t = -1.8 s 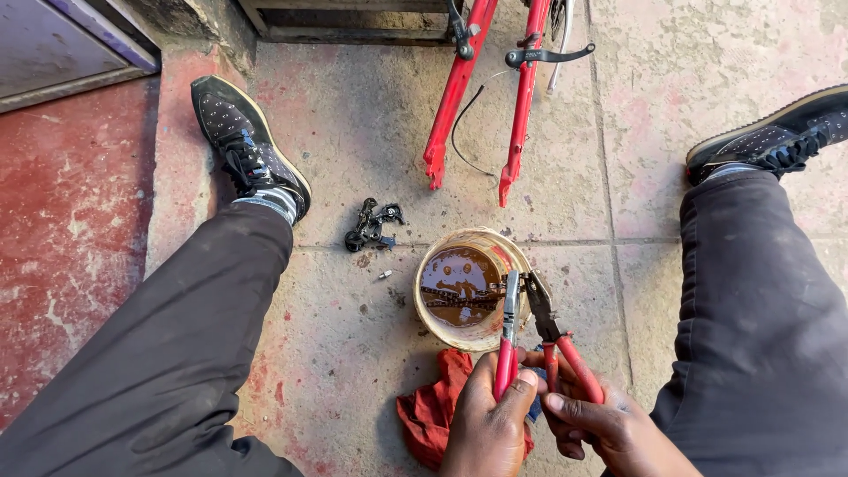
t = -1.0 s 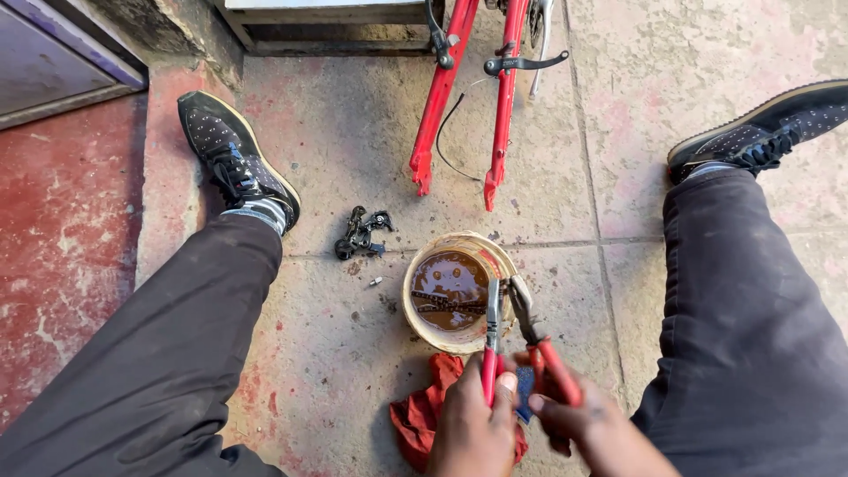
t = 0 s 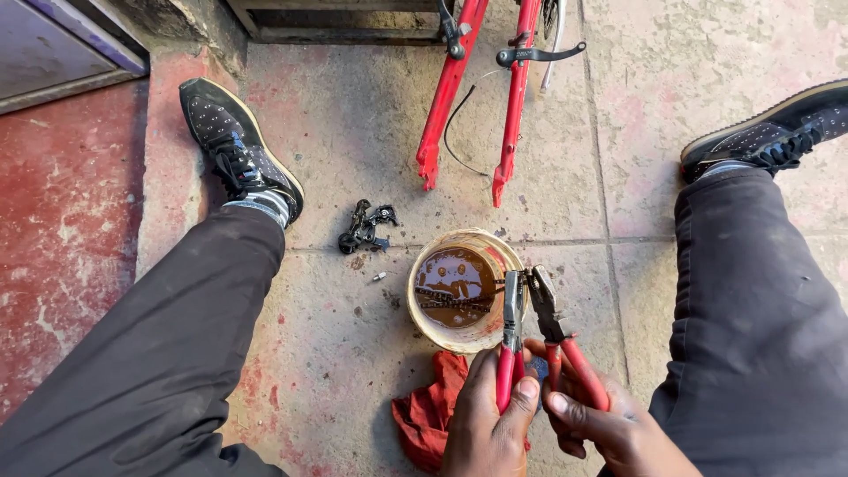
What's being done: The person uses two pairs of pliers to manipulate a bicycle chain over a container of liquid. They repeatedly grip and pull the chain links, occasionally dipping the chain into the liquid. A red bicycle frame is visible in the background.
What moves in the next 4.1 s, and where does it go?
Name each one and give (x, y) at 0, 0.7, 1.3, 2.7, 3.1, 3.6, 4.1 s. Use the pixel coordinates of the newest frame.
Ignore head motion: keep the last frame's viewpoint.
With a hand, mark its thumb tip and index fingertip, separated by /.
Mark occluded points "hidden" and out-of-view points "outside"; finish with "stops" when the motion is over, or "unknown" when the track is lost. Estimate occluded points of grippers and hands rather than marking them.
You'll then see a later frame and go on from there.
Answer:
silver-jawed pliers with pinkish-red handles: (510, 344) (506, 344) (511, 346) (506, 342) (501, 344) (493, 343) (492, 345)
dark-jawed pliers with red handles: (558, 343) (570, 338) (560, 342) (555, 338) (553, 340) (540, 337) (524, 346)
left hand: (525, 386)/(528, 354) (519, 388)/(525, 359) (517, 386)/(523, 349) (516, 373)/(530, 359) (516, 375)/(524, 346) (503, 377)/(489, 350) (510, 378)/(503, 354)
right hand: (554, 403)/(532, 351) (578, 403)/(533, 352) (572, 409)/(529, 357) (563, 398)/(529, 353) (560, 402)/(525, 353) (539, 382)/(530, 349) (533, 390)/(528, 357)

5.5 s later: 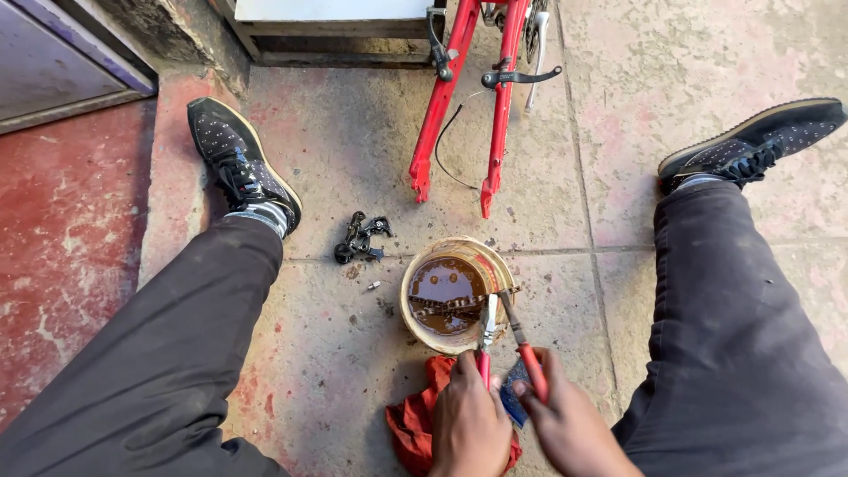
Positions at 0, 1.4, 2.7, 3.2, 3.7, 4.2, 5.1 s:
silver-jawed pliers with pinkish-red handles: (484, 350) (495, 349) (501, 350) (502, 348) (504, 352) (484, 346) (484, 353)
dark-jawed pliers with red handles: (523, 347) (547, 337) (551, 342) (553, 342) (549, 342) (544, 339) (529, 348)
left hand: (492, 380)/(480, 367) (514, 386)/(527, 353) (506, 380)/(525, 371) (506, 372)/(525, 360) (509, 374)/(524, 362) (496, 380)/(493, 350) (498, 387)/(482, 340)
right hand: (524, 389)/(527, 362) (566, 378)/(515, 354) (582, 384)/(525, 342) (585, 379)/(526, 336) (581, 375)/(522, 341) (566, 375)/(514, 339) (533, 389)/(522, 350)

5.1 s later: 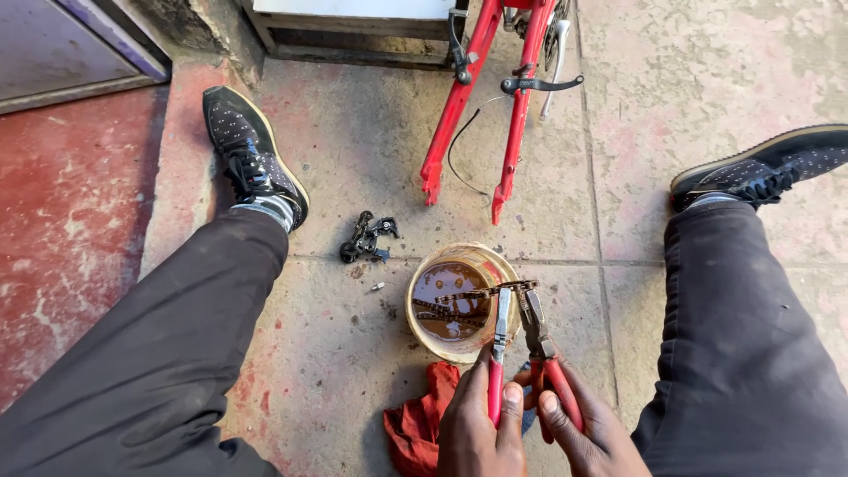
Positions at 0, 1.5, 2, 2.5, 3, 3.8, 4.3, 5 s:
silver-jawed pliers with pinkish-red handles: (497, 358) (498, 352) (496, 351) (484, 345) (486, 344) (491, 354) (475, 373) (478, 372)
dark-jawed pliers with red handles: (542, 355) (536, 354) (534, 353) (522, 347) (523, 345) (525, 355) (523, 371) (518, 372)
bicycle chain: (469, 301) (467, 300) (469, 299) (459, 300) (462, 314) (465, 319) (463, 319) (454, 315)
left hand: (510, 393)/(495, 344) (512, 391)/(490, 339) (507, 382)/(500, 348) (494, 378)/(471, 332) (499, 375)/(491, 359) (507, 397)/(486, 357) (492, 422)/(495, 384) (482, 434)/(493, 381)
right hand: (545, 398)/(534, 357) (531, 390)/(521, 369) (529, 390)/(515, 372) (510, 391)/(525, 389) (523, 396)/(515, 395) (522, 408)/(514, 404) (516, 427)/(500, 414) (518, 441)/(507, 431)

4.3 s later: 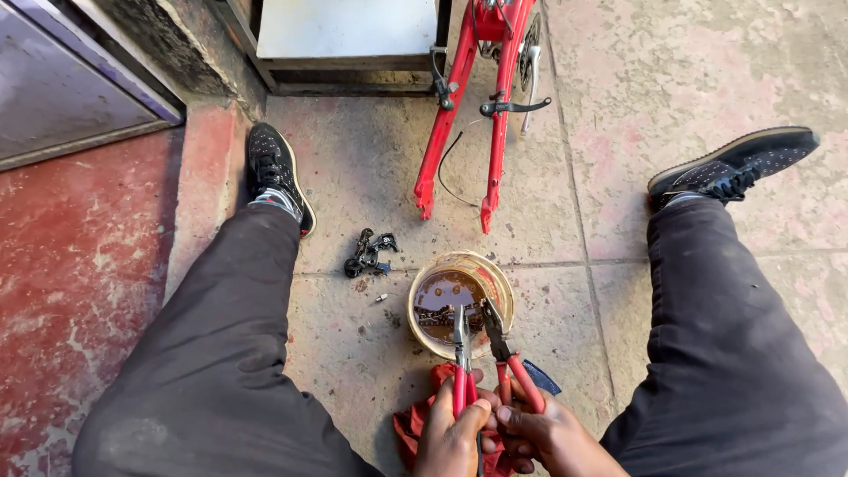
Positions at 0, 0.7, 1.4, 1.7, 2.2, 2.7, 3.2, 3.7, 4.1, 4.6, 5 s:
silver-jawed pliers with pinkish-red handles: (462, 366) (464, 364) (453, 363) (462, 367) (466, 351) (503, 360) (464, 351) (475, 345) (479, 345) (473, 350) (469, 354)
dark-jawed pliers with red handles: (505, 359) (501, 361) (496, 361) (504, 361) (504, 346) (539, 354) (501, 347) (509, 335) (507, 339) (507, 345) (508, 348)
bicycle chain: (448, 318) (439, 315) (438, 316) (438, 316) (445, 324) (468, 328) (444, 311) (447, 306) (450, 306) (444, 311) (444, 315)
left hand: (480, 407)/(481, 376) (472, 418)/(478, 370) (464, 410)/(439, 362) (474, 390)/(487, 387) (474, 385)/(462, 357) (525, 385)/(504, 374) (478, 370)/(481, 376) (498, 370)/(500, 354) (497, 378)/(487, 357) (496, 379)/(497, 359) (478, 393)/(453, 362)
right hand: (502, 408)/(487, 401) (504, 422)/(494, 415) (494, 401)/(503, 381) (506, 414)/(487, 399) (508, 391)/(505, 367) (538, 400)/(538, 390) (512, 404)/(504, 379) (514, 387)/(503, 372) (509, 390)/(500, 367) (515, 394)/(496, 369) (519, 401)/(523, 369)

